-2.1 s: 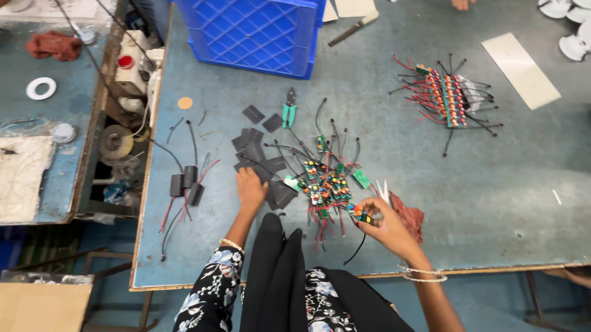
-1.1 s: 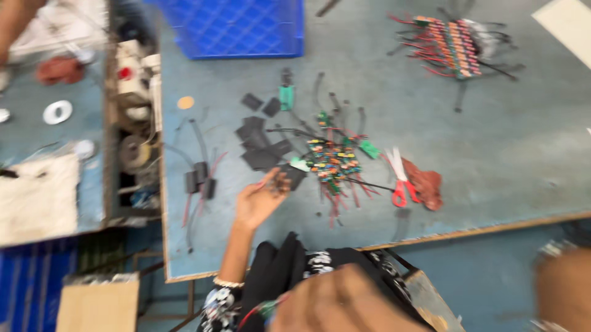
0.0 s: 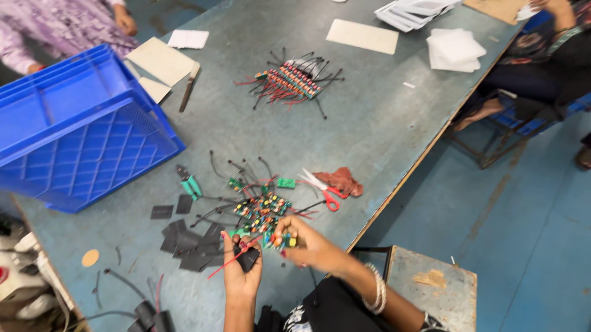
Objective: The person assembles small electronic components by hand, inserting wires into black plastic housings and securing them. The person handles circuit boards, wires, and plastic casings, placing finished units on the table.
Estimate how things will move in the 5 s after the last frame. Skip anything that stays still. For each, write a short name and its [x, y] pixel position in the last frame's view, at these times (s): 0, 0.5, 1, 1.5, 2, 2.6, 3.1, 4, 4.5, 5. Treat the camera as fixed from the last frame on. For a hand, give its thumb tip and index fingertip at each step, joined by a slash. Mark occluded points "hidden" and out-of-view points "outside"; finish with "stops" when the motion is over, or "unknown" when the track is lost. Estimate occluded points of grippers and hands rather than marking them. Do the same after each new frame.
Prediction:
small green circuit board with red and black wires: [282, 241] [303, 229] [326, 215] [323, 220] [313, 223] [345, 225] [338, 221] [309, 224] [296, 214] [249, 236]
black plastic sleeve: [248, 258] [285, 230] [303, 206] [304, 214] [295, 211] [262, 219] [261, 215] [284, 219] [275, 223] [224, 271]
left hand: [221, 235]/[235, 243] [261, 200]/[276, 219] [288, 185]/[302, 193] [293, 195]/[300, 203] [279, 198]/[289, 209] [223, 203]/[244, 213] [224, 201]/[245, 209] [247, 198]/[264, 208] [232, 209]/[252, 219] [174, 274]/[198, 272]
right hand: [281, 255]/[275, 235] [296, 243]/[300, 222] [319, 224]/[320, 205] [322, 224]/[320, 210] [313, 227]/[310, 212] [333, 238]/[335, 222] [332, 226]/[334, 207] [310, 234]/[302, 216] [296, 222]/[292, 208] [255, 234]/[244, 230]

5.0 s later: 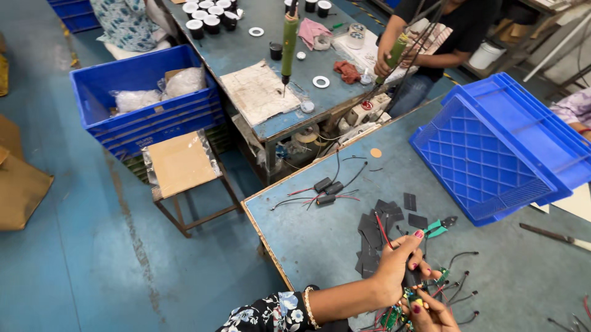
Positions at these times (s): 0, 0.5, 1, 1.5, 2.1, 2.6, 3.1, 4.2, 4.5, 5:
small green circuit board with red and black wires: [414, 297] [403, 295] [408, 297] [412, 301] [413, 313] [411, 319] [412, 329] [399, 322] [404, 315] [415, 316]
black plastic sleeve: [408, 275] [399, 274] [407, 279] [411, 283] [407, 294] [407, 296] [411, 301] [401, 307] [405, 299] [412, 300]
left hand: [415, 234]/[412, 252] [406, 240]/[399, 259] [424, 250]/[413, 266] [432, 253]/[419, 271] [432, 266]/[412, 296] [426, 259]/[414, 276] [438, 289]/[411, 312] [414, 276]/[406, 299] [417, 268]/[412, 298] [416, 289]/[400, 262]
right hand: [418, 305]/[419, 292] [395, 298]/[403, 284] [401, 305]/[413, 295] [414, 316]/[432, 301] [422, 325]/[437, 312] [417, 324]/[426, 308] [418, 326]/[427, 313] [405, 330]/[410, 327] [408, 328]/[415, 321] [414, 330]/[428, 311]

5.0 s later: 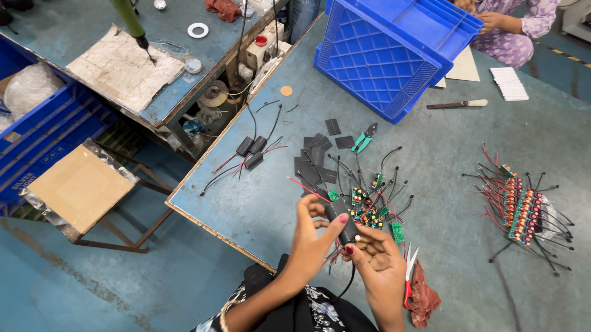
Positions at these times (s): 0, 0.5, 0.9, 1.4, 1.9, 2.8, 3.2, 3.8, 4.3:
small green circuit board with red and black wires: [349, 238] [350, 236] [346, 238] [341, 239] [338, 239] [329, 249] [337, 246] [338, 241] [345, 232]
black plastic sleeve: [343, 225] [346, 223] [343, 224] [339, 226] [336, 228] [324, 238] [334, 235] [335, 232] [342, 224]
left hand: [341, 216]/[324, 196] [339, 244]/[341, 229] [338, 247]/[335, 234] [336, 243]/[331, 236] [333, 243]/[327, 237] [324, 195]/[334, 208] [337, 199]/[336, 225] [343, 200]/[341, 226] [355, 208]/[348, 234]
right hand: [352, 250]/[359, 228] [351, 251]/[357, 233] [344, 251]/[348, 234] [340, 251]/[345, 236] [336, 250]/[340, 234] [336, 250]/[344, 242] [344, 250]/[353, 245] [343, 250]/[354, 240] [351, 247]/[366, 250]

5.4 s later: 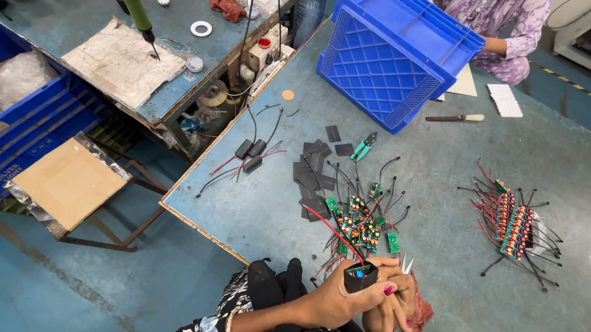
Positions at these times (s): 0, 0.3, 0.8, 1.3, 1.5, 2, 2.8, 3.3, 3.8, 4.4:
small green circuit board with red and black wires: [360, 274] [362, 268] [343, 242] [336, 239] [336, 240] [328, 242] [328, 232] [338, 244] [338, 248] [333, 239]
black plastic sleeve: [360, 279] [362, 273] [343, 240] [334, 231] [333, 232] [326, 234] [331, 241] [338, 252] [337, 255] [331, 248]
left hand: [386, 291]/[384, 303] [387, 285]/[399, 280] [365, 238]/[358, 257] [334, 201]/[363, 221] [341, 207]/[364, 220] [333, 201]/[344, 204] [349, 222]/[359, 224] [359, 246]/[369, 248] [357, 254]/[353, 259] [349, 247]/[345, 248]
right hand: [375, 279]/[383, 275] [374, 277]/[384, 273] [355, 267]/[368, 261] [348, 251]/[347, 232] [342, 250]/[343, 231] [336, 247]/[341, 239] [341, 259]/[349, 249] [363, 270]/[374, 242] [338, 263]/[344, 243] [332, 247]/[338, 233]

